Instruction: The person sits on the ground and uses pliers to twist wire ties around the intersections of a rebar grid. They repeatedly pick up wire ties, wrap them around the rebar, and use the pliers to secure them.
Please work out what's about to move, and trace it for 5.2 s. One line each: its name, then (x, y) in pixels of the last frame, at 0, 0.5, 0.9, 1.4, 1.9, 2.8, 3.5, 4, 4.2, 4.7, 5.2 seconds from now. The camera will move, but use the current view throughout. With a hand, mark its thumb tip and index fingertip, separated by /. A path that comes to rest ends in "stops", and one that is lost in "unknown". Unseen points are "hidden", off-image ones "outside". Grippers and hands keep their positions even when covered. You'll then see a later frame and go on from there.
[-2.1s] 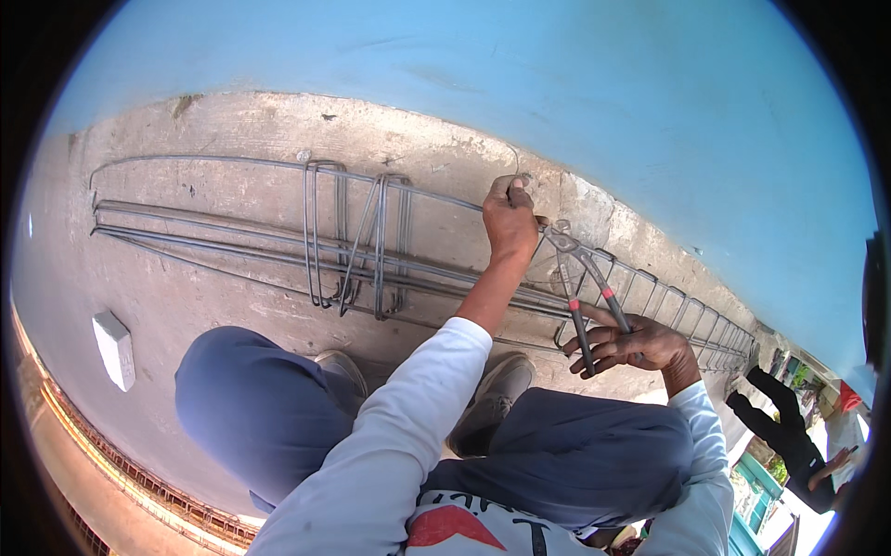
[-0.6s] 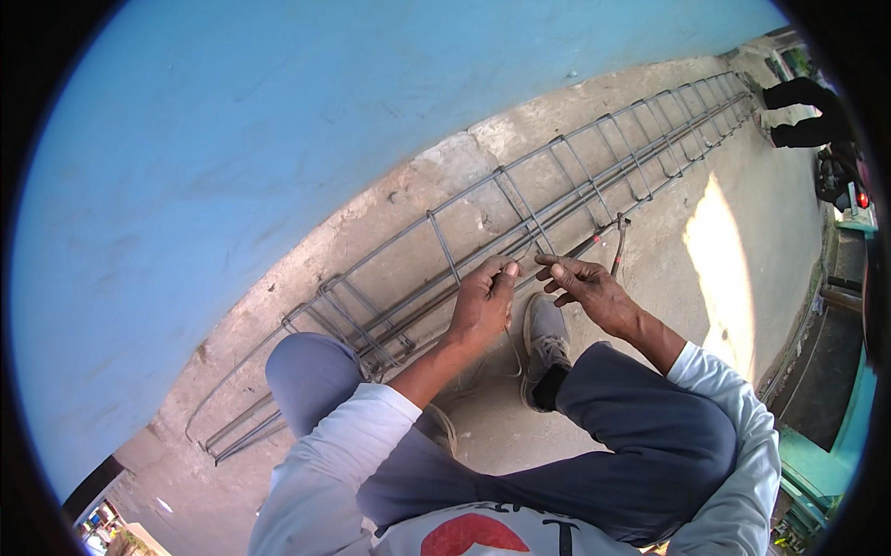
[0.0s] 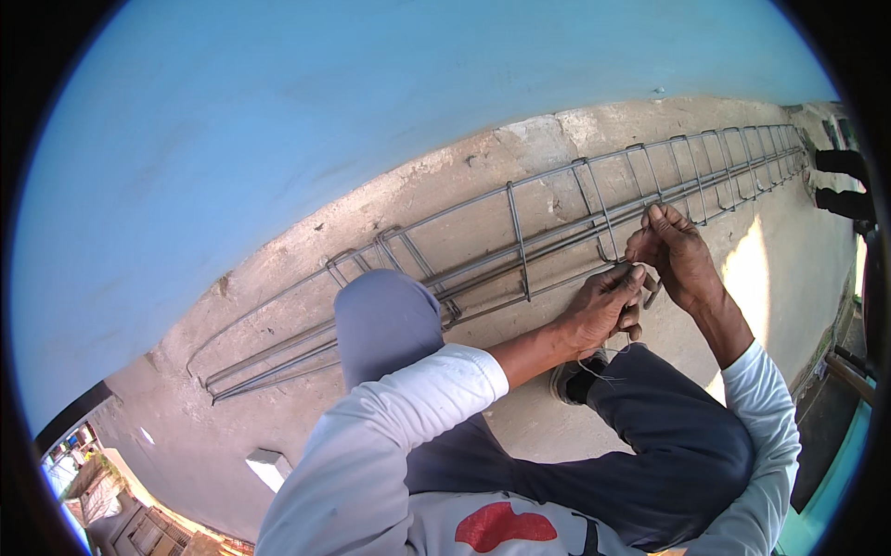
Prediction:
thin tie wire: (626, 299) (638, 295) (633, 313) (648, 326) (650, 318) (558, 306) (537, 307) (535, 287) (538, 289) stops
left hand: (644, 267)/(654, 293) (665, 290)/(661, 319) (625, 321)/(625, 338) (627, 353)/(630, 330) (580, 273)/(571, 268) (539, 264)/(524, 265) (545, 270)/(531, 277) (536, 267)/(528, 272) (540, 265)/(532, 272) (543, 268)/(535, 272) (547, 269)/(537, 275)
right hand: (656, 210)/(647, 225) (677, 222)/(659, 232) (688, 230)/(669, 231) (715, 262)/(701, 257) (682, 254)/(672, 253) (578, 290)/(567, 293) (548, 284)/(544, 275) (554, 268)/(543, 272) (549, 262)/(540, 266) (551, 271)/(538, 272) (542, 284)/(539, 281)

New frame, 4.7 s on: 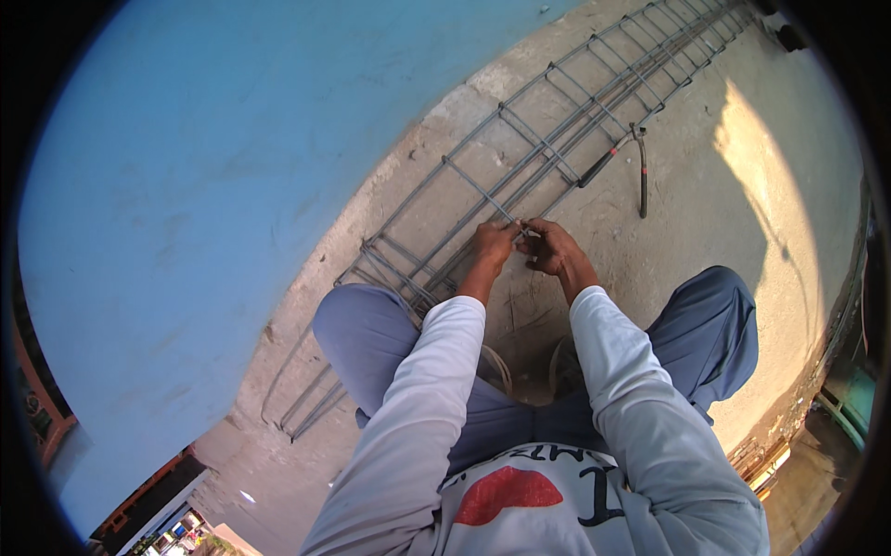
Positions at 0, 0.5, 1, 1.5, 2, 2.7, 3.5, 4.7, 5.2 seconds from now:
pliers with red and black handles: (625, 154) (625, 154) (625, 154) (625, 154) (625, 154) (625, 154) (625, 154) (617, 164) (616, 179)
thin tie wire: (523, 236) (531, 237) (533, 244) (529, 240) (523, 238) (534, 237) (546, 226) (558, 252) (556, 250)
left hand: (520, 220)/(518, 227) (524, 220)/(521, 229) (517, 224)/(522, 241) (522, 225)/(523, 219) (517, 233)/(507, 230) (524, 234)/(521, 233) (541, 237)/(532, 234) (518, 220)/(518, 235) (516, 217)/(520, 232)
right hand: (527, 219)/(519, 226) (526, 235)/(527, 235) (532, 236)/(542, 237) (528, 235)/(537, 236) (525, 236)/(531, 235) (538, 239)/(536, 233) (551, 221)/(547, 219) (609, 150)/(625, 158) (607, 176)/(607, 175)

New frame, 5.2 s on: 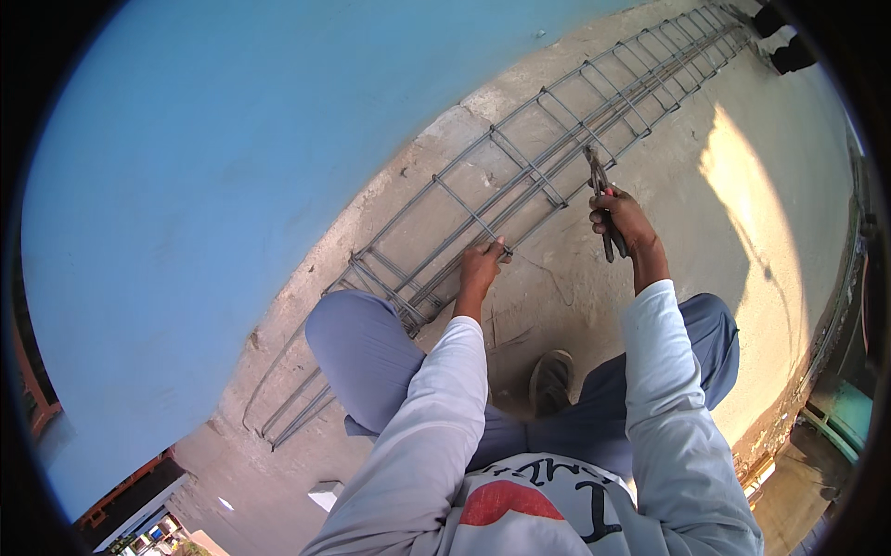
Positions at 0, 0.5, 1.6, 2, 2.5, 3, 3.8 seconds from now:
pliers with red and black handles: (604, 202) (553, 249) (549, 282) (553, 289) stops
thin tie wire: (543, 268) (542, 263) (533, 267) (525, 265) (524, 271) (533, 273) (568, 269)
left hand: (505, 235)/(508, 250) (512, 234)/(514, 247) (504, 219)/(514, 230) (515, 257)/(514, 269) (527, 278)/(522, 282) (531, 254)/(538, 272) (552, 241)/(558, 249)
right hand: (596, 198)/(596, 197) (565, 253)/(550, 233) (563, 290)/(563, 267) (554, 293)/(553, 300) (552, 295)/(558, 296) (546, 291)/(552, 301) (571, 304)/(578, 308)

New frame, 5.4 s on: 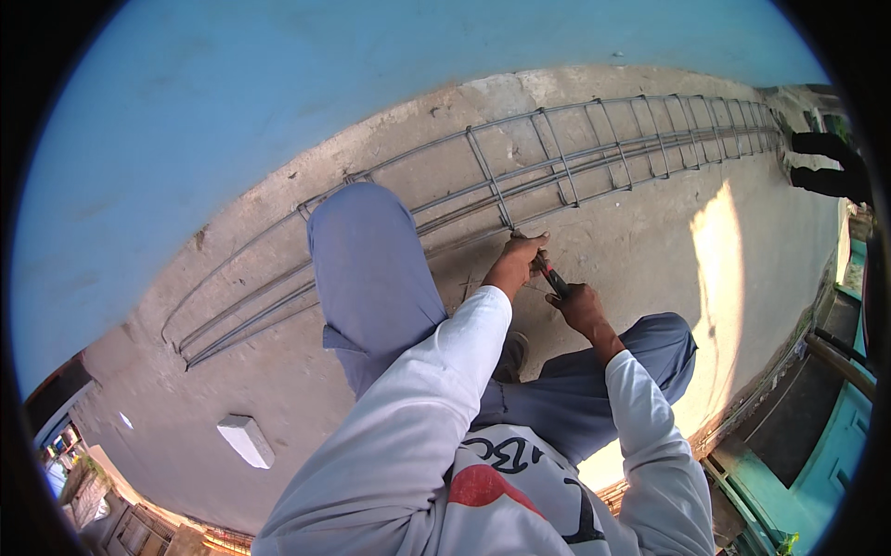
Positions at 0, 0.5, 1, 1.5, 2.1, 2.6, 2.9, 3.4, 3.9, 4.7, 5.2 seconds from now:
pliers with red and black handles: (546, 271) (542, 275) (554, 276) (522, 259) stops
thin tie wire: hidden hidden (501, 234) (534, 223) (530, 217) (460, 200) (418, 213) (461, 187) (406, 215) (432, 271) hidden
left hand: (547, 230)/(543, 244) (527, 232)/(532, 246) (508, 221)/(504, 231) (535, 206)/(544, 216) (514, 232)/(518, 240) (457, 228)/(462, 228) (419, 245)/(433, 243) (360, 219)/(355, 218) (331, 227)/(316, 234) (336, 239)/(328, 243) (364, 265)/(349, 270)
right hand: (548, 297)/(561, 302) (536, 308)/(551, 306) (555, 301)/(565, 299) (553, 208)/(532, 209) (553, 154)/(544, 163) (463, 133)/(448, 133) (411, 148)/(400, 150) (452, 162)/(445, 172) (396, 195)/(393, 208) (393, 242)/(405, 244) (445, 253)/(445, 252)

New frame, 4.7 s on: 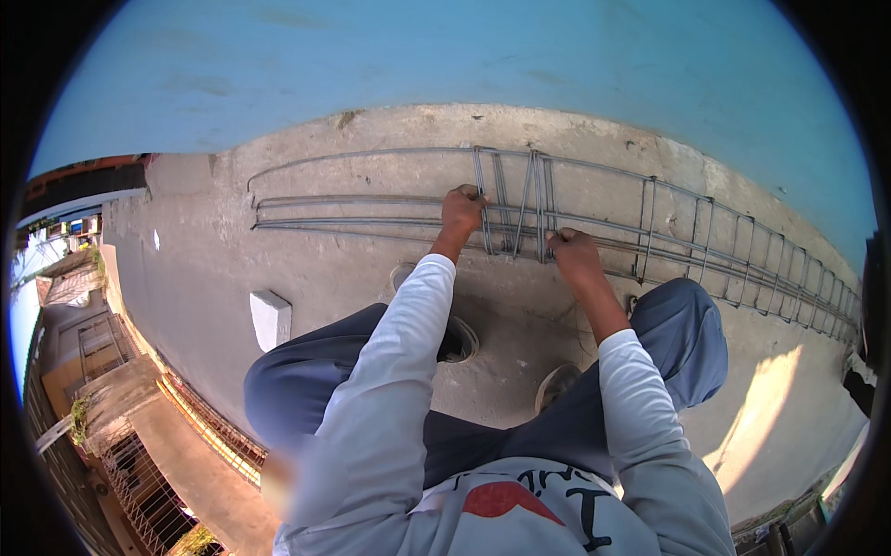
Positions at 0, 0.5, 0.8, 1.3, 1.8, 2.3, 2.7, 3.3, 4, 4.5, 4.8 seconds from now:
thin tie wire: (568, 278) hidden hidden hidden hidden hidden hidden hidden (569, 207) (730, 187) (719, 280)
rectangular steel stirrup: (483, 202) (493, 196) (485, 197) (466, 197) (466, 197) (466, 197) (447, 190) (411, 196) (428, 193) stops
rectangular steel stirrup: (523, 204) (523, 204) (523, 204) (530, 204) (498, 198) (497, 199) (456, 192) (420, 196) (434, 195) stops
left hand: (491, 197)/(479, 195) (500, 234)/(483, 229) (490, 233)/(476, 236) (532, 202)/(521, 196) (506, 204)/(499, 204) (491, 218)/(486, 201) (457, 212)/(448, 194) (477, 192)/(468, 186) (578, 190)/(574, 201) (650, 194)/(638, 197) (635, 219)/(633, 207)
right hand: (552, 233)/(558, 240) (575, 269)/(574, 268) (572, 269)/(572, 268) (564, 265)/(564, 265) (565, 265)/(564, 265) (563, 264)/(561, 264) (564, 264)/(562, 265) (563, 240)/(560, 240) (578, 215)/(568, 218) (734, 213)/(723, 198) (725, 283)/(715, 277)

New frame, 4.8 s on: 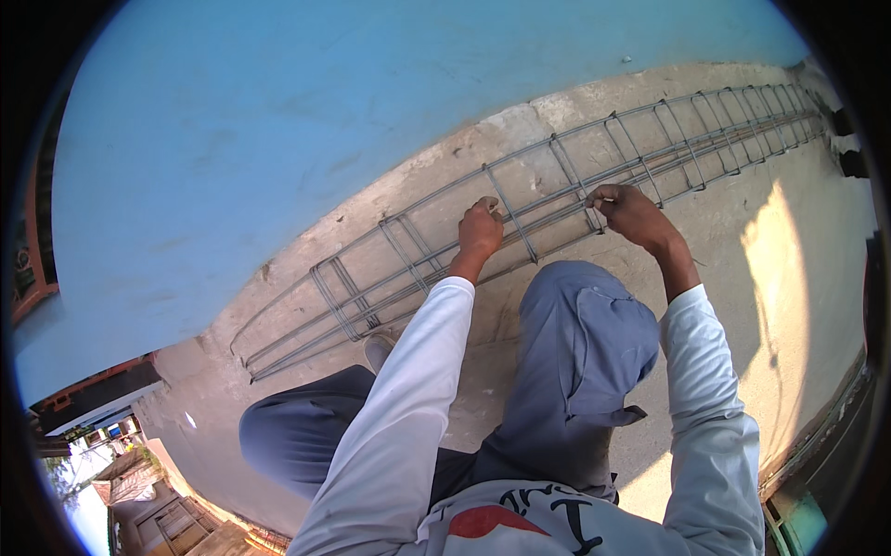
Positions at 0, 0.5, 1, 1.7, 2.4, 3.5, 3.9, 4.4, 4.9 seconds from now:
thin tie wire: (592, 203) (528, 220) (527, 219) (520, 219) (504, 221) (514, 220) (513, 221) (516, 219) (524, 225)
left hand: (496, 211)/(492, 202) (501, 201)/(498, 188) (509, 205)/(503, 193) (505, 200)/(501, 196) (502, 232)/(499, 218) (507, 211)/(502, 203) (506, 211)/(504, 209) (508, 207)/(508, 207) (512, 220)/(513, 207)
right hand: (597, 200)/(590, 203) (530, 224)/(521, 220) (525, 220)/(517, 219) (517, 218)/(518, 224) (514, 217)/(523, 228) (517, 224)/(530, 227) (516, 223)/(524, 224) (515, 224)/(522, 224) (537, 228)/(542, 228)

